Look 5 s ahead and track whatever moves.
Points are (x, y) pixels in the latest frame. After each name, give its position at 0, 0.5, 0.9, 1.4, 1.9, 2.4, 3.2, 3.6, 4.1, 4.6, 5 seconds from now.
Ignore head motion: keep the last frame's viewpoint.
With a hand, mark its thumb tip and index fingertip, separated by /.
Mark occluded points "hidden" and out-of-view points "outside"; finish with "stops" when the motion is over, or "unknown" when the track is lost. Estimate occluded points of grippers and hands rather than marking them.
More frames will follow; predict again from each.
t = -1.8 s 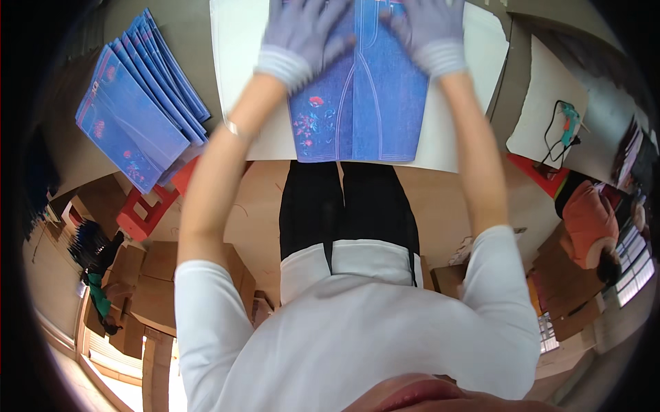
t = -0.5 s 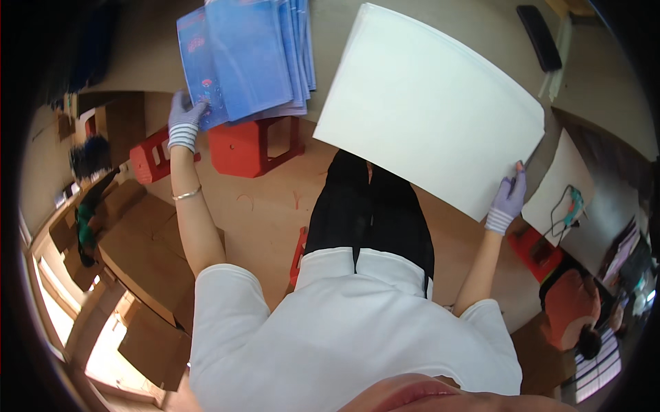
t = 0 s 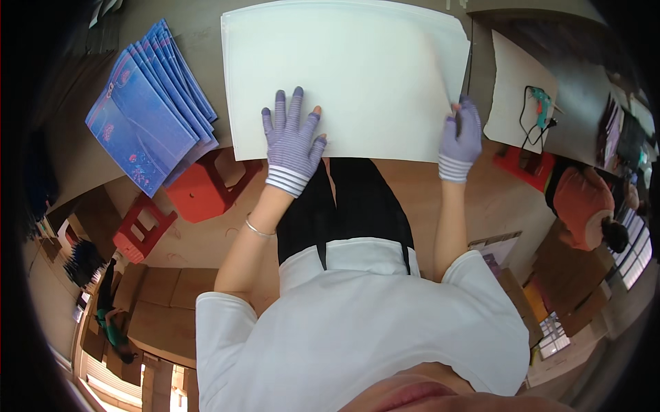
denim-print paper sheet with white back: (348, 82) (348, 87) (343, 79) (347, 80) (344, 79) (341, 78) (344, 37) (319, 56) (330, 63) (338, 84) (350, 79)
left hand: (317, 135)/(310, 101) (236, 92)/(231, 91) (321, 97)/(313, 64) (337, 87)/(332, 54) unknown
right hand: (453, 116)/(464, 104) (471, 92)/(473, 84) (388, 88)/(403, 54) (378, 85)/(396, 55) unknown

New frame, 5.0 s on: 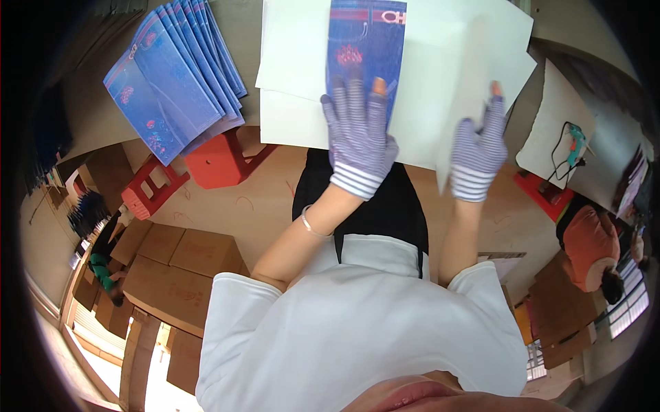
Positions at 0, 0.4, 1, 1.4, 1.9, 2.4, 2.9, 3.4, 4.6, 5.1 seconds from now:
denim-print paper sheet with white back: (400, 80) (393, 74) (412, 68) (412, 69) (412, 72) (415, 69) (407, 58) (417, 59) stops
left hand: (378, 135)/(365, 75) (275, 89)/(262, 53) (391, 127)/(380, 81) (369, 116)/(374, 78) (368, 117)/(371, 76) (367, 120)/(364, 76) (382, 11)/outside (363, 180)/(385, 153) (388, 78)/(412, 51) (391, 76)/(407, 47)
right hand: (465, 120)/(498, 87) (449, 101)/(453, 66) (418, 75)/(407, 67) (406, 79)/(415, 74) (402, 75)/(412, 70) (388, 91)/(428, 57) (390, 94)/(434, 55) (395, 90)/(431, 53) (409, 67)/(431, 37) (406, 61)/(427, 34)

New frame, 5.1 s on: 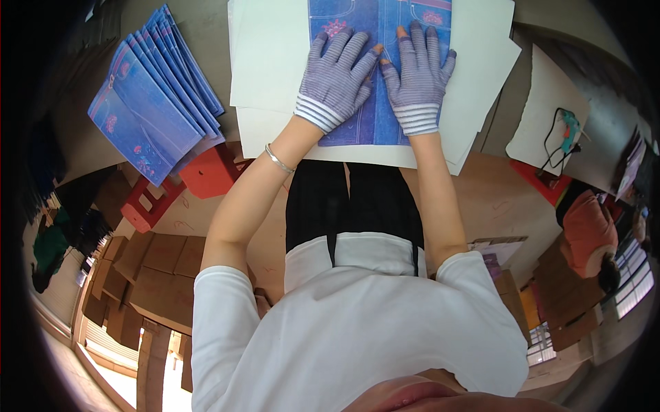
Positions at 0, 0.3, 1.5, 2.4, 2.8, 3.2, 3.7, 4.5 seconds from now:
denim-print paper sheet with white back: (378, 62) (381, 61) (383, 68) (141, 103) (136, 118) stops
denim-print paper sheet with white back: hidden hidden (380, 46) (380, 46) (381, 42) (419, 108) (386, 69) (372, 74)
left hand: (367, 77)/(380, 45) (368, 77)/(381, 45) (314, 86)/(287, 61) (136, 141)/(131, 137) (319, 110)/(313, 79) (291, 113)/(257, 92) (257, 92)/(247, 72) (355, 85)/(360, 52)
right hand: (381, 59)/(400, 29) (386, 73)/(401, 43) (445, 111)/(441, 99) (468, 114)/(478, 103) (456, 100)/(489, 88) (526, 134)/(530, 127) (495, 93)/(499, 82) (396, 83)/(418, 46)

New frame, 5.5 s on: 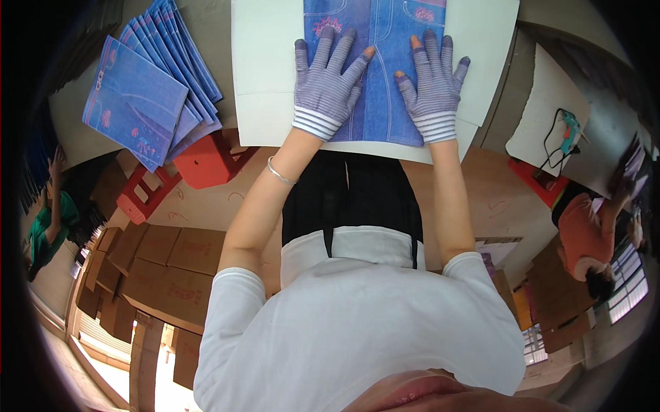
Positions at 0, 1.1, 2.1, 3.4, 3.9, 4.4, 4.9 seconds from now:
denim-print paper sheet with white back: (373, 62) (373, 61) (144, 101) stops
denim-print paper sheet with white back: hidden hidden (401, 27) (380, 55) (380, 72) (373, 63) (380, 59)
left hand: (355, 81)/(371, 47) (308, 105)/(293, 83) (202, 95)/(175, 80) (262, 53)/(249, 52) (236, 70)/(227, 64) (347, 77)/(339, 42) (361, 78)/(364, 44)
right hand: (395, 70)/(413, 36) (432, 124)/(436, 101) (517, 90)/(524, 87) (476, 95)/(499, 83) (505, 116)/(513, 105) (414, 84)/(440, 47) (407, 79)/(435, 41)

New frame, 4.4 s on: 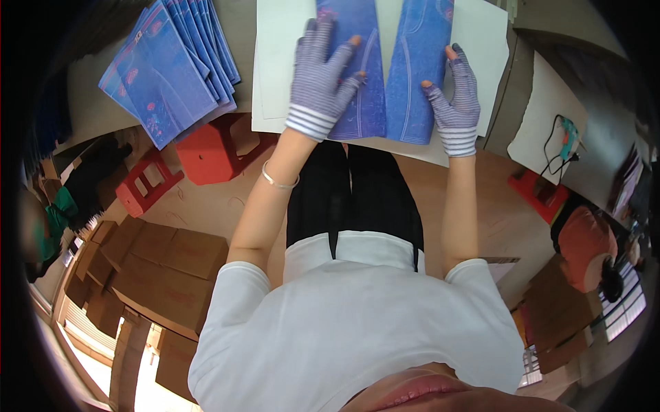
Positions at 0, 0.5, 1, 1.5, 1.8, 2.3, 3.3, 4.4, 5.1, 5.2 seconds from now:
denim-print paper sheet with white back: (387, 60) (392, 58) (390, 59) (384, 62) (384, 61) (382, 61) (382, 61) (366, 59) (166, 80) (166, 80)
left hand: (362, 71)/(357, 38) (373, 77)/(378, 45) unknown
right hand: (423, 81)/(447, 49) (416, 78)/(442, 46) (419, 72)/(442, 44) (409, 70)/(431, 43) (408, 69)/(429, 43) (404, 70)/(425, 42) (385, 128)/(389, 94) (431, 132)/(428, 110) (486, 95)/(506, 89) (500, 104)/(511, 98)

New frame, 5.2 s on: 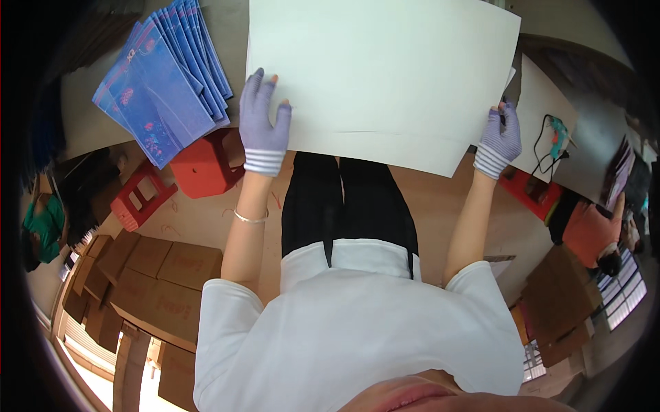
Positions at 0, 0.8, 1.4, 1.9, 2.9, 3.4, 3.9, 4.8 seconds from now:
denim-print paper sheet with white back: (379, 64) (389, 73) (384, 80) (374, 76) (368, 75) (368, 78) stops
left hand: (286, 103)/(275, 77) (260, 76)/(252, 68) (353, 91)/(350, 58) (357, 91)/(364, 60) (357, 95)/(362, 59) (348, 39)/(349, 8) (321, 198)/(327, 182) (176, 125)/(163, 117)
right hand: (489, 107)/(499, 101) (505, 126)/(511, 112) (415, 95)/(442, 59) (394, 85)/(417, 52) (386, 87)/(407, 52) (376, 23)/outside (409, 193)/(403, 186) (465, 110)/(492, 103)

